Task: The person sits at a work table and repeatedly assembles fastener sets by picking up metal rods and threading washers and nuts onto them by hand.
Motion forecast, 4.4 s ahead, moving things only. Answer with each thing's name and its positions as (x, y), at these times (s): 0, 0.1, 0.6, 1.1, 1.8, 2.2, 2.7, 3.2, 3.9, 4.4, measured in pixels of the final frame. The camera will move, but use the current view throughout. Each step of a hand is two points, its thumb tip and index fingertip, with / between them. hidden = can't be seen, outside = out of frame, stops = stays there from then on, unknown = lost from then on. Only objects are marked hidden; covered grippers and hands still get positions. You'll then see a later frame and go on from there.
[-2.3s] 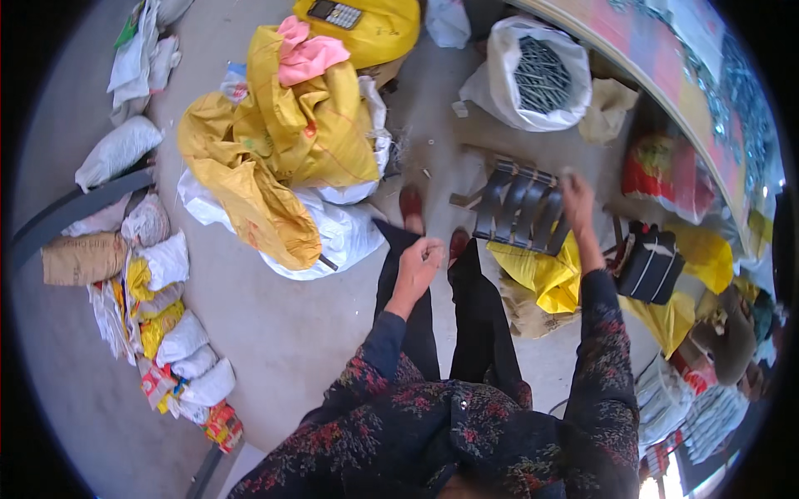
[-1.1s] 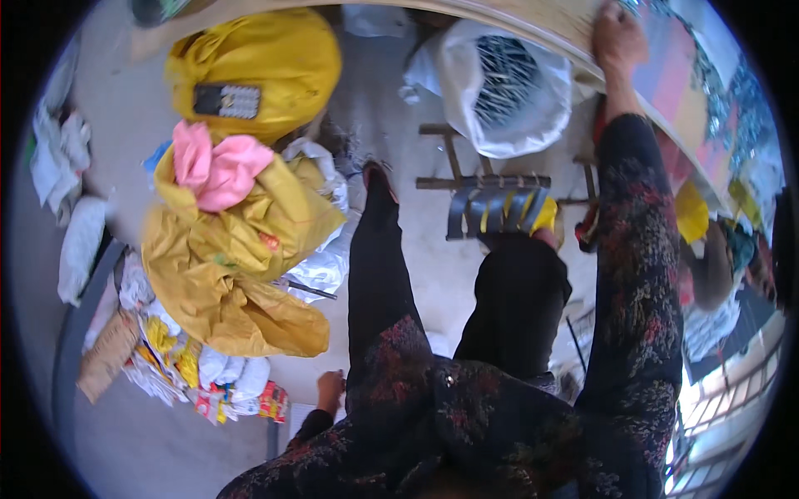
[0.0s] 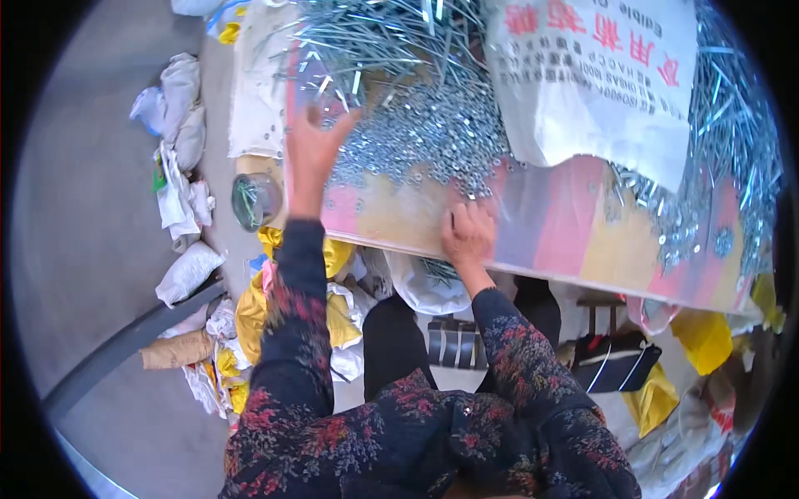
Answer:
bunch of long metal bolts: hidden hidden (345, 97) (296, 65) (261, 118) (287, 223) (423, 132) hidden hidden (495, 295)
left hand: (349, 115)/(322, 111) (351, 101)/(315, 82) (345, 77)/(337, 74) (320, 80)/(326, 66) (269, 120)/(265, 117) (331, 171)/(324, 156) (455, 167)/(447, 149) (498, 165)/(491, 153) (492, 181)/(487, 170) (502, 296)/(508, 288)
right hand: (448, 209)/(456, 217) (445, 212)/(454, 218) (443, 219)/(455, 226) (427, 247)/(444, 249) (428, 281)/(441, 277) (425, 274)/(431, 268) (437, 243)/(496, 213) (510, 240)/(538, 226) (496, 255)/(512, 251) (536, 296)/(534, 284)

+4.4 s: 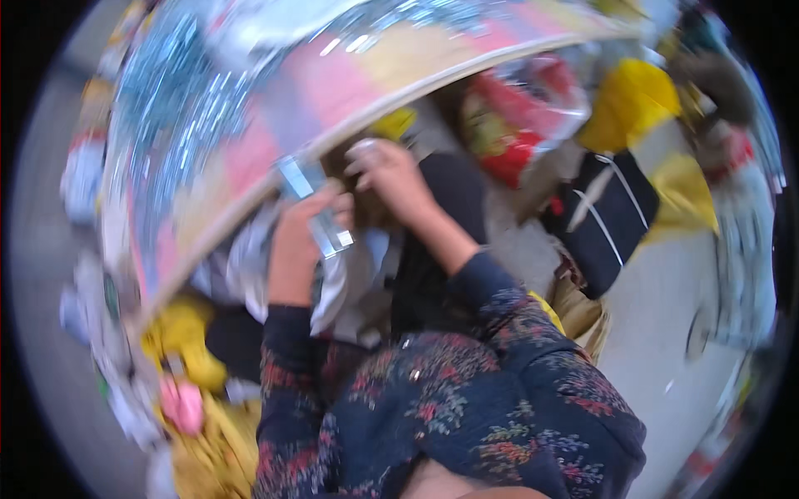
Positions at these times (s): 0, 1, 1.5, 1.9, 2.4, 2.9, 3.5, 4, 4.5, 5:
bunch of long metal bolts: (313, 207) (354, 334) (334, 341) (323, 351) (292, 333) (221, 250) (258, 257) (237, 260) (237, 273) (235, 286)
long metal bolt: hidden hidden hidden (331, 314) (245, 218) (250, 213) (255, 208) (241, 213) (237, 216) (236, 232)
short metal sleeve: hidden hidden hidden hidden hidden hidden hidden hidden (249, 150) (229, 182)
left hand: (316, 196)/(323, 189) (373, 348)/(385, 311) (351, 350)/(360, 308) (343, 354)/(349, 317) (298, 320)/(309, 306) (216, 236)/(221, 231) (258, 244)/(268, 236) (251, 252)/(258, 243) (244, 254)/(251, 253) (242, 270)/(248, 270)
right hand: (351, 160)/(345, 159) (344, 297)/(341, 293) (314, 291)/(312, 287) (301, 284)/(298, 280) (251, 182)/(254, 190) (235, 219)/(237, 207) (237, 185)/(246, 191) (348, 31)/(354, 25) (248, 142)/(239, 140) (226, 166)/(227, 171)

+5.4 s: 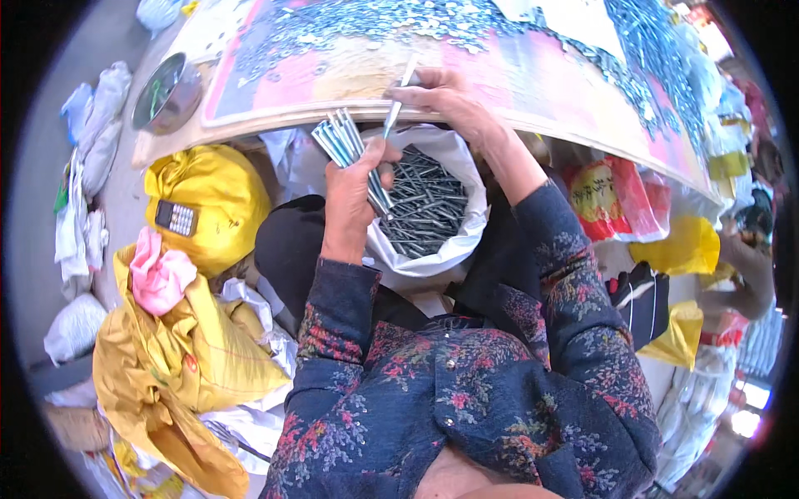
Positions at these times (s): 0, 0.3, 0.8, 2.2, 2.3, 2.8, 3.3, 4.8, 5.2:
bunch of long metal bolts: (353, 162) (339, 170) (351, 161) (372, 158) (382, 160) (382, 148) (385, 158) (387, 167) (366, 157)
long metal bolt: (397, 106) (355, 107) (374, 103) (405, 105) (416, 105) (408, 87) (411, 105) (429, 119) (394, 94)
short metal sleeve: (391, 121) (360, 154) (375, 138) (400, 137) (411, 141) (406, 123) (405, 134) (420, 147) (393, 128)
small metal washer: hidden hidden hidden (410, 54) (422, 55) (406, 116) (405, 126) (421, 141) (393, 120)
small metal nut: hidden hidden hidden hidden hidden hidden hidden (442, 72) (393, 104)
left hand: (378, 147)/(383, 145) (352, 153)/(367, 145) (374, 136)/(380, 135) (401, 143)/(401, 141) (406, 144)/(408, 140) (403, 133)/(406, 131) (403, 145)/(405, 141) (415, 162)/(416, 155) (396, 138)/(396, 136)
right hand: (389, 105)/(384, 105) (365, 84)/(359, 87) (386, 42)/(392, 50) (418, 48)/(410, 66) (427, 53)/(420, 66) (455, 105)/(448, 94) (491, 31)/(493, 33) (441, 81)/(445, 89) (479, 76)/(466, 75)

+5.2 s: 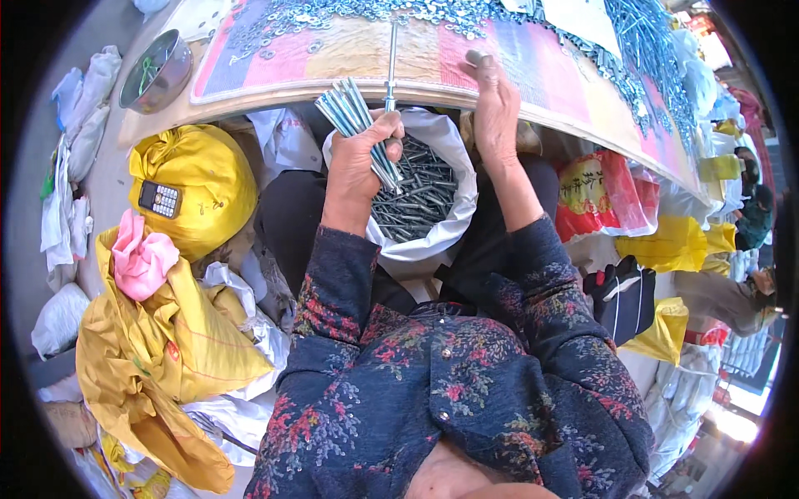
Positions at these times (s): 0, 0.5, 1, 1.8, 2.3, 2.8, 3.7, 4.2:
bunch of long metal bolts: (360, 135) (351, 134) (348, 136) (325, 142) (395, 153) (407, 145) (380, 141) (381, 149)
long metal bolt: (392, 72) (373, 73) (370, 66) (400, 145) hidden hidden hidden hidden
long metal bolt: hidden hidden hidden hidden (407, 126) (447, 105) (425, 96) (430, 103)
left hand: (391, 116)/(391, 114) (379, 114)/(381, 110) (371, 115)/(375, 115) (360, 136)/(364, 132) (421, 144)/(425, 140) (425, 137)/(426, 144) (411, 132)/(411, 136) (413, 139)/(414, 144)
right hand: (480, 60)/(466, 59) (374, 119)/(380, 97) (362, 160)/(360, 140) (402, 154)/(405, 143) (420, 109)/(419, 115) (553, 33)/(561, 42) (483, 43)/(474, 53) (473, 51)/(461, 48)

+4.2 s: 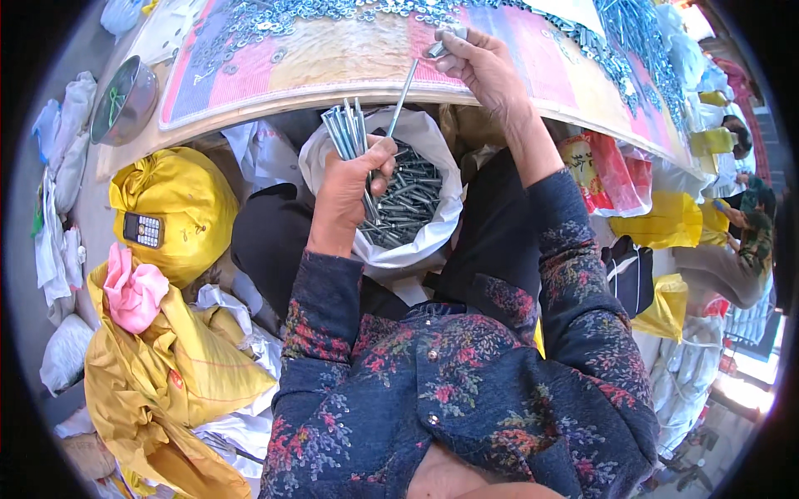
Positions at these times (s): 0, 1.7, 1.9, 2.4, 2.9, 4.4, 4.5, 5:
bunch of long metal bolts: (355, 157) (312, 157) (330, 156) (318, 147) (324, 151) (358, 146) (360, 146) (352, 135)
long metal bolt: (402, 102) (338, 95) (356, 89) (334, 86) (347, 89) (397, 89) stops
short metal sleeve: (436, 49) hidden (355, 129) (339, 116) (347, 121) (390, 120) stops
small metal washer: hidden (336, 52) (354, 43) (337, 108) (348, 113) (391, 114) (393, 114) hidden
small metal nut: hidden hidden hidden hidden hidden (435, 25) (425, 32) (411, 50)
left hand: (387, 144)/(389, 148) (344, 136)/(350, 133) (358, 135)/(365, 133) (338, 120)/(345, 121) (355, 124)/(359, 126) (392, 132)/(393, 131) (394, 134)/(394, 134) (390, 139)/(391, 133)
right hand: (444, 41)/(431, 39) (340, 48)/(334, 57) (360, 39)/(353, 43) (366, 18)/(375, 13) (371, 19)/(382, 24) (436, 29)/(444, 39) (429, 31)/(429, 42) (422, 47)/(419, 37)

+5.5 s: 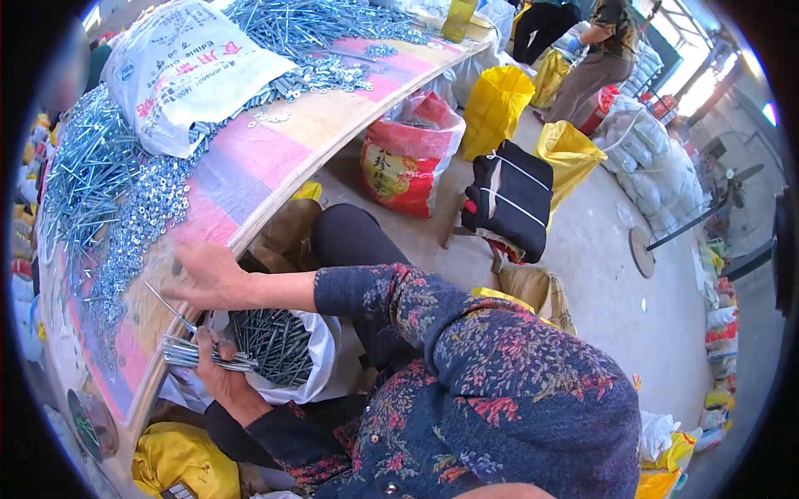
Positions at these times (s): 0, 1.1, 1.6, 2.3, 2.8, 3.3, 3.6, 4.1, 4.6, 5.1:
bunch of long metal bolts: (207, 356) (186, 375) (199, 370) (196, 387) (219, 365) (229, 344) (229, 349) (229, 349) (218, 343) (223, 349)
long metal bolt: (175, 312) hidden (165, 333) (209, 321) hidden hidden hidden hidden hidden hidden
long metal bolt: hidden hidden hidden hidden (204, 346) (222, 311) (210, 295) stops
short metal sleeve: hidden hidden hidden hidden hidden hidden hidden hidden (202, 212) (206, 230)
left hand: (201, 330)/(204, 332) (196, 346)/(199, 335) (197, 346)/(199, 343) (199, 362)/(200, 355) (223, 339)/(220, 332) (225, 322)/(235, 320) (224, 328)/(233, 327) (222, 327)/(233, 327) stops
right hand: (172, 297)/(188, 272) (190, 396)/(184, 384) (204, 347)/(193, 335) (216, 342)/(222, 327) (202, 342)/(209, 347) (196, 260)/(207, 263) (220, 154)/(226, 161) (208, 148)/(213, 146) (200, 198)/(202, 206) (205, 236)/(208, 223)

